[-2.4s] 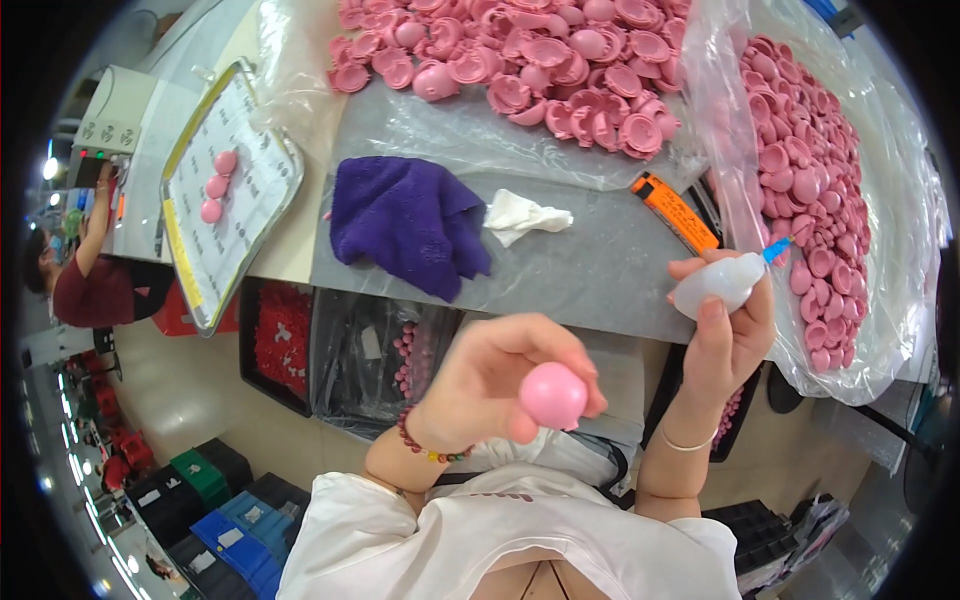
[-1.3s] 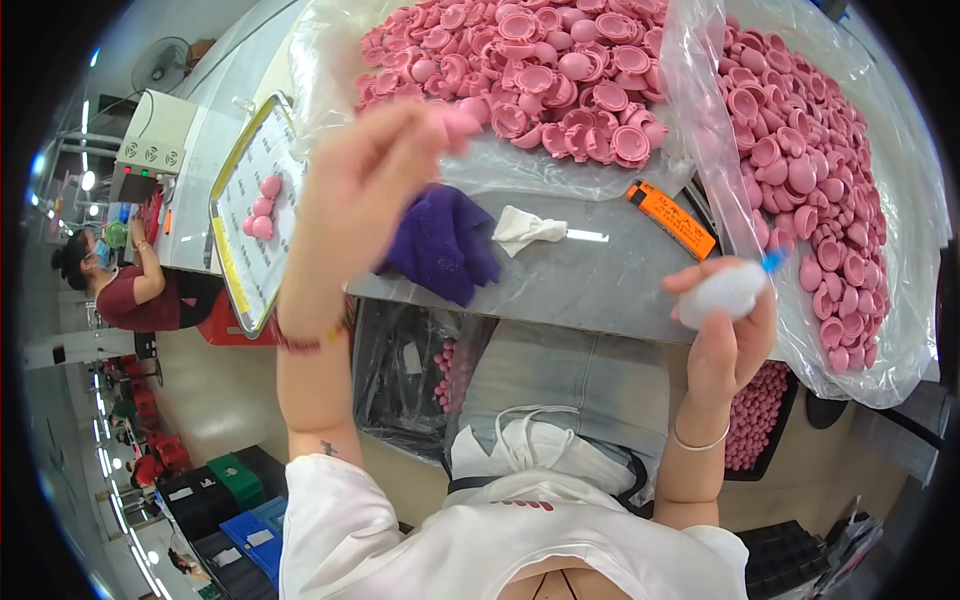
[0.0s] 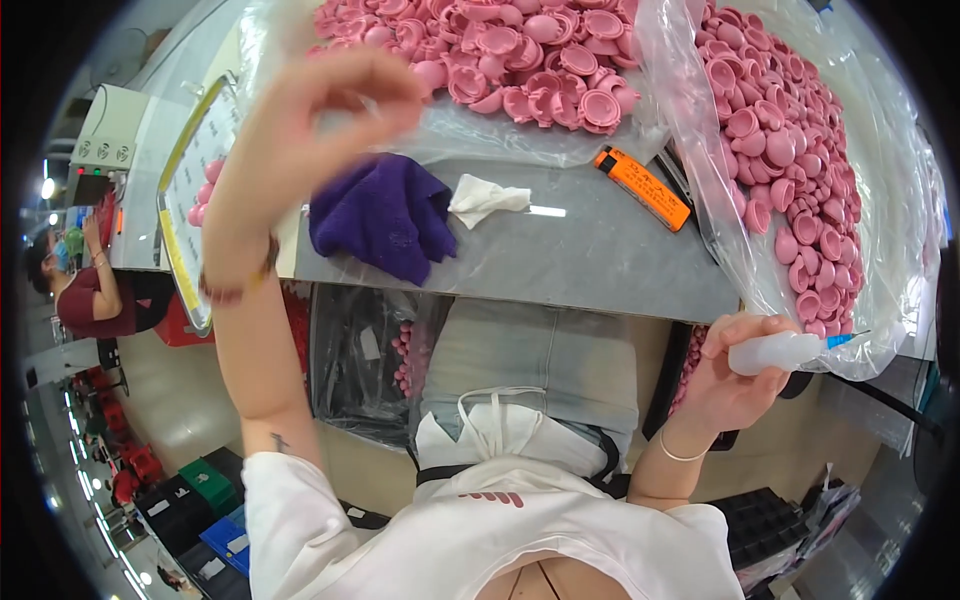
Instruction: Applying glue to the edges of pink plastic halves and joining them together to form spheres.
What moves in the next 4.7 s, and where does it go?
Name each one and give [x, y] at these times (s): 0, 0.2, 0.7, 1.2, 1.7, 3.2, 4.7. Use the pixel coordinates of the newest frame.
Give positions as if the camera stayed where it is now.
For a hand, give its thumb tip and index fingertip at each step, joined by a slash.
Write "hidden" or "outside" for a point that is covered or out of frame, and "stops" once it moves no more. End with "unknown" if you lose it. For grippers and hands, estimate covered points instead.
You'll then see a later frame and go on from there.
white glue bottle with blue nozzle: [778, 352] [760, 369] [739, 376] [679, 460] [661, 444] [714, 385] [570, 200]
pink plastic half shell: hidden [392, 91] [541, 406] [586, 367] [581, 358] [551, 345] [574, 355]
left hand: [407, 142]/[410, 130] [405, 99]/[401, 79] [512, 380]/[559, 372] [558, 389]/[590, 317] [558, 394]/[577, 315] [517, 366]/[547, 293] [562, 400]/[562, 321]
right hand: [787, 382]/[771, 321] [762, 393]/[750, 331] [759, 414]/[751, 326] [663, 553]/[676, 408] [656, 535]/[658, 390] [732, 440]/[747, 327] [619, 353]/[630, 322]

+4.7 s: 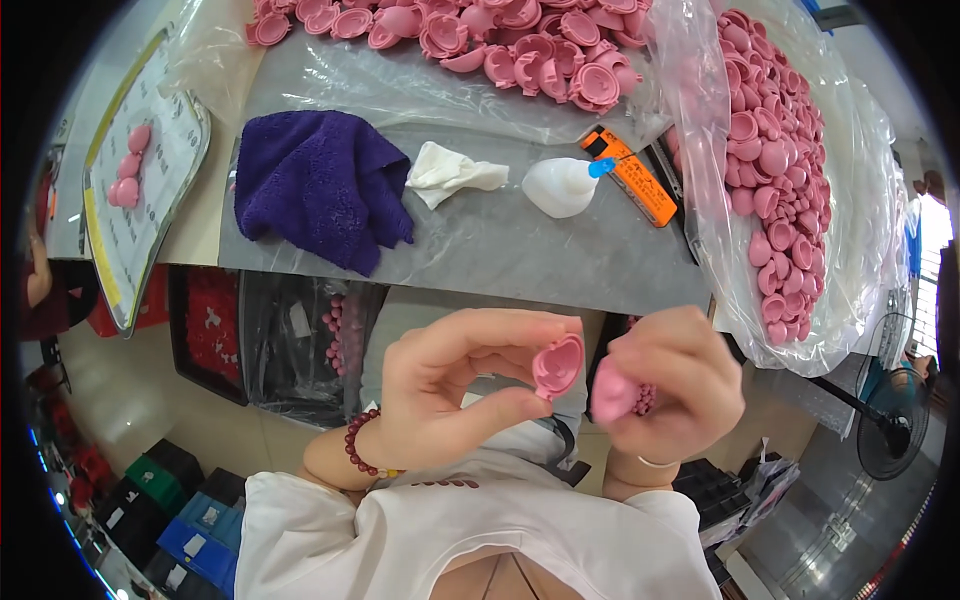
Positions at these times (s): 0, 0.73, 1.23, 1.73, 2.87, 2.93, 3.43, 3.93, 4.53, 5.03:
white glue bottle with blue nozzle: [562, 186] [562, 186] [562, 186] [562, 186] [562, 186] [562, 186] [562, 186] [562, 186] [678, 291] [661, 512]
pink plastic half shell: [558, 366] [552, 355] [465, 385] [450, 372] [538, 387] [530, 371] [495, 335] [483, 323] [487, 394] [510, 396]
pink plastic half shell: [614, 391] [554, 379] [468, 391] [453, 379] [559, 396] [551, 380] [499, 338] [488, 326] [515, 393] [535, 390]
left hand: [545, 415]/[544, 327] [563, 426]/[563, 331] [428, 426]/[506, 351] [366, 420]/[495, 340] [494, 405]/[569, 344] [492, 390]/[563, 330] [453, 355]/[512, 282] [461, 349]/[490, 267] [521, 435]/[503, 352] [531, 407]/[524, 364]
right hand: [602, 359]/[621, 330] [578, 393]/[605, 382] unknown

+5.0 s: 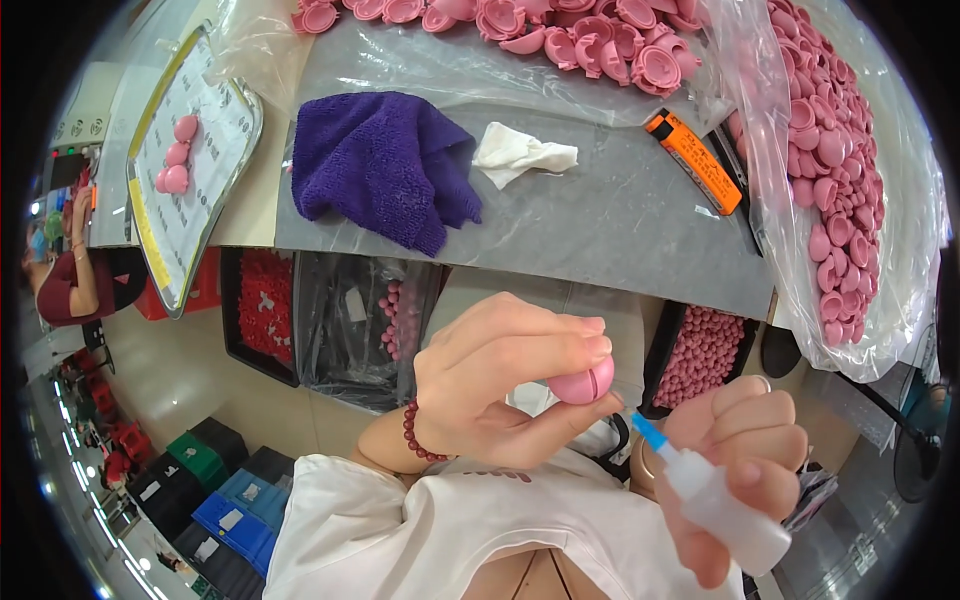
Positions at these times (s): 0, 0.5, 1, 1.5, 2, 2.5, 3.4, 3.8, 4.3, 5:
white glue bottle with blue nozzle: [722, 508] [708, 503] [744, 517] [829, 397] [814, 312] [741, 230] [731, 246] [776, 262] stops
pink plastic half shell: [576, 382] [578, 379] [578, 370] [572, 328] [562, 358] [551, 371] [579, 351] [590, 361] [566, 375] [581, 374]
pink plastic half shell: [602, 376] [603, 372] [606, 366] [589, 321] [565, 360] [555, 372] [589, 348] [598, 358] [572, 374] [589, 372]
left hand: [595, 395]/[594, 349] [604, 394]/[595, 345] [603, 385]/[599, 329] [585, 395]/[613, 290] [560, 418]/[580, 335] [520, 427]/[571, 341] [580, 411]/[602, 285] [587, 434]/[610, 308] [592, 450]/[592, 359] [589, 481]/[610, 340]
right hand: [684, 596]/[736, 466] [675, 595]/[718, 452] outside/[763, 487] [855, 443]/[823, 367] [841, 341]/[813, 253] [751, 246]/[770, 196] [735, 260]/[755, 210] [804, 287]/[792, 218] stops

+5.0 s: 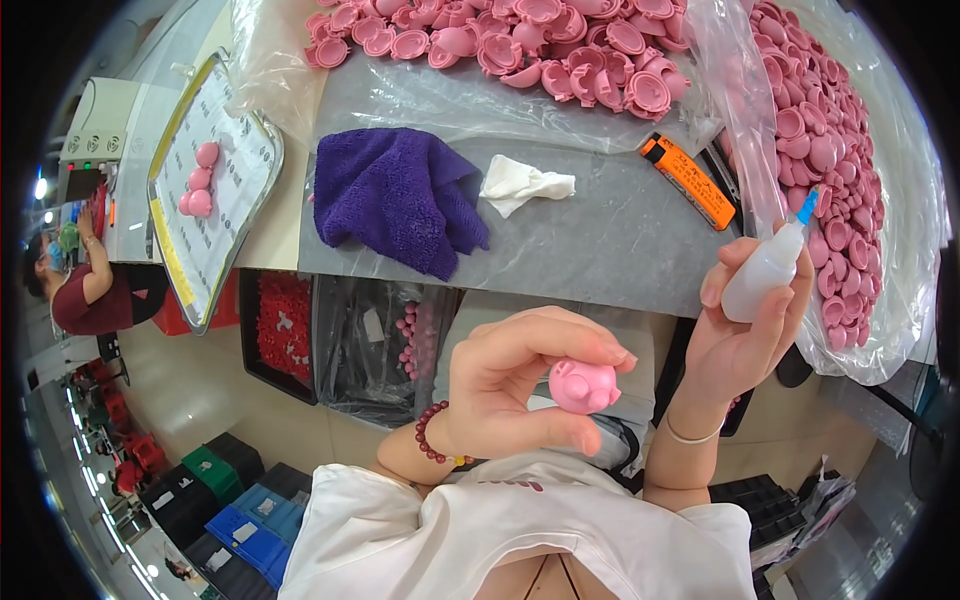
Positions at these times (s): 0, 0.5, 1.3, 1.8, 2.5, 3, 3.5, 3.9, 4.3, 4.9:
white glue bottle with blue nozzle: [763, 270] hidden hidden [760, 273] [742, 269] [600, 305] [586, 419] [690, 366] [685, 357] [686, 355]
orange lighter: [689, 181] [689, 181] [689, 181] [689, 181] [689, 181] [689, 181] [745, 236] [716, 384] [701, 363] [705, 363]
pink plastic half shell: [582, 385] [594, 395] [584, 424] [559, 382] [205, 220] [229, 212] stops
pink plastic half shell: [590, 384] [600, 394] [588, 424] [562, 385] [207, 222] [229, 213] stops
left hand: [588, 483]/[605, 353] [606, 460]/[604, 359] [564, 492]/[596, 392] [519, 426]/[577, 339] [237, 219]/[211, 198] [484, 364]/[479, 236] [591, 440]/[605, 393] [685, 377]/[684, 362] [682, 368]/[679, 355] [683, 367]/[680, 355]

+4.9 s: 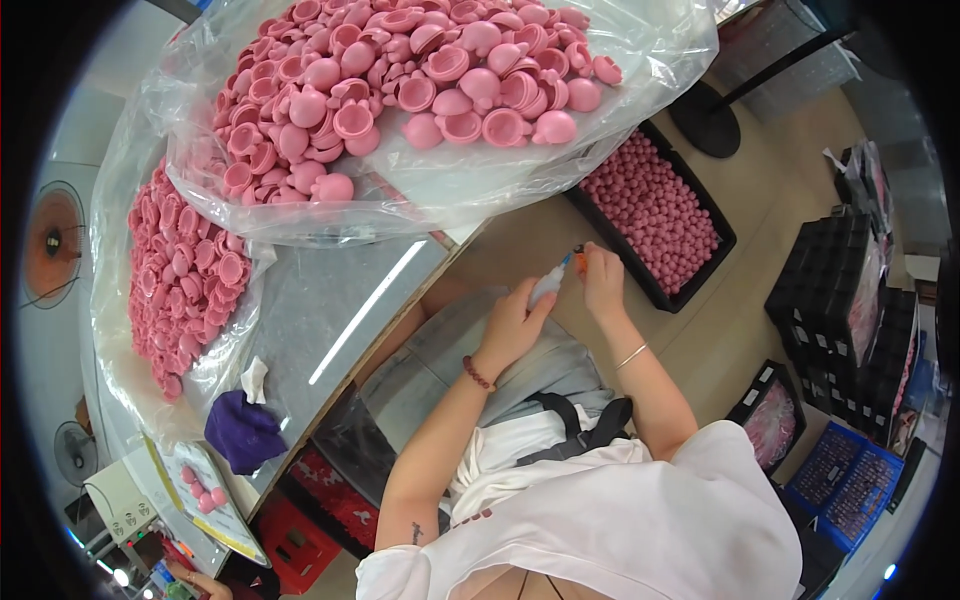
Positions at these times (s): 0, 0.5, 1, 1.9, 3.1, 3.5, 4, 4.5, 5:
white glue bottle with blue nozzle: [547, 283] [545, 284] [544, 284] [542, 274] [539, 296] [263, 334] [262, 356] [266, 360] [271, 353]
orange lighter: [581, 262] [580, 261] [581, 259] [598, 247] [267, 347] stops
left hand: [553, 296]/[547, 287] [550, 294]/[547, 284] [548, 294]/[546, 285] [548, 287]/[549, 281] [534, 343]/[488, 268] [380, 533]/[379, 507] [178, 414]/[172, 407] [191, 345]/[181, 347] [181, 355]/[175, 348]
right hand: [590, 246]/[582, 267] [591, 246]/[584, 269] [589, 242]/[583, 266] [614, 218]/[598, 238] [576, 289]/[542, 238] [248, 348]/[248, 314] [243, 374]/[242, 348] [248, 382]/[244, 353] [249, 371]/[251, 327]

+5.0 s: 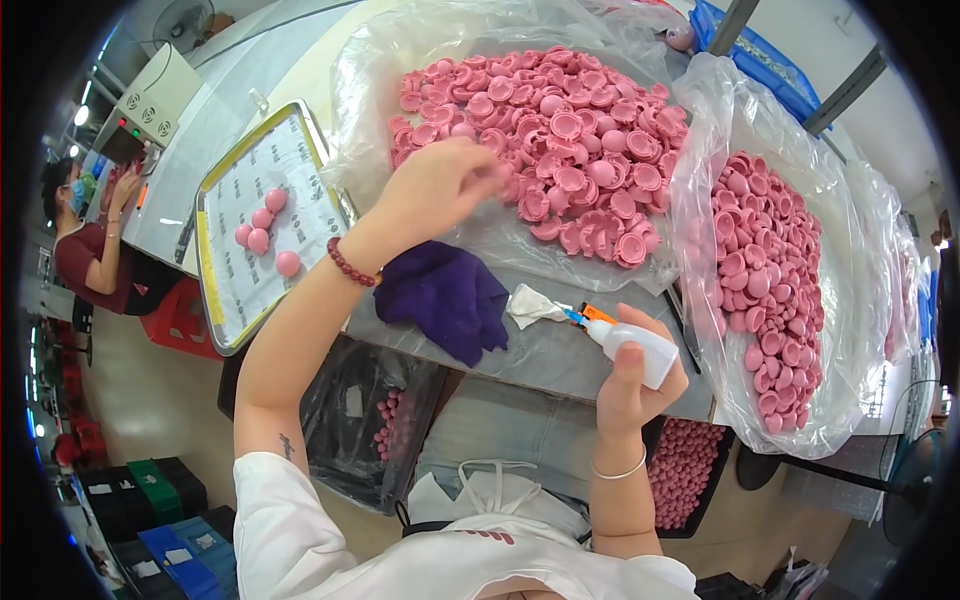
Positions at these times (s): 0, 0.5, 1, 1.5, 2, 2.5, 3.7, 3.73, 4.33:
white glue bottle with blue nozzle: [633, 349] [681, 403] [665, 422] [694, 441] [667, 459] [664, 456] [663, 314] stops
pink plastic half shell: [495, 180] [583, 425] [579, 432] [577, 427] [589, 427] [588, 428] [548, 452] [547, 451] [582, 441]
left hand: [496, 184]/[493, 170] [562, 438]/[580, 419] [584, 437]/[595, 405] [587, 455]/[595, 412] [578, 460]/[578, 395] [579, 469]/[578, 400] [503, 450]/[550, 417] [500, 448]/[549, 415] [552, 464]/[583, 412]
right hand: [625, 343]/[630, 311] [699, 434]/[680, 368] [680, 457]/[667, 390] [725, 475]/[704, 412] [687, 519]/[661, 436] [684, 519]/[667, 428] [708, 347]/[731, 334] [732, 354]/[754, 343] [733, 390]/[755, 367]

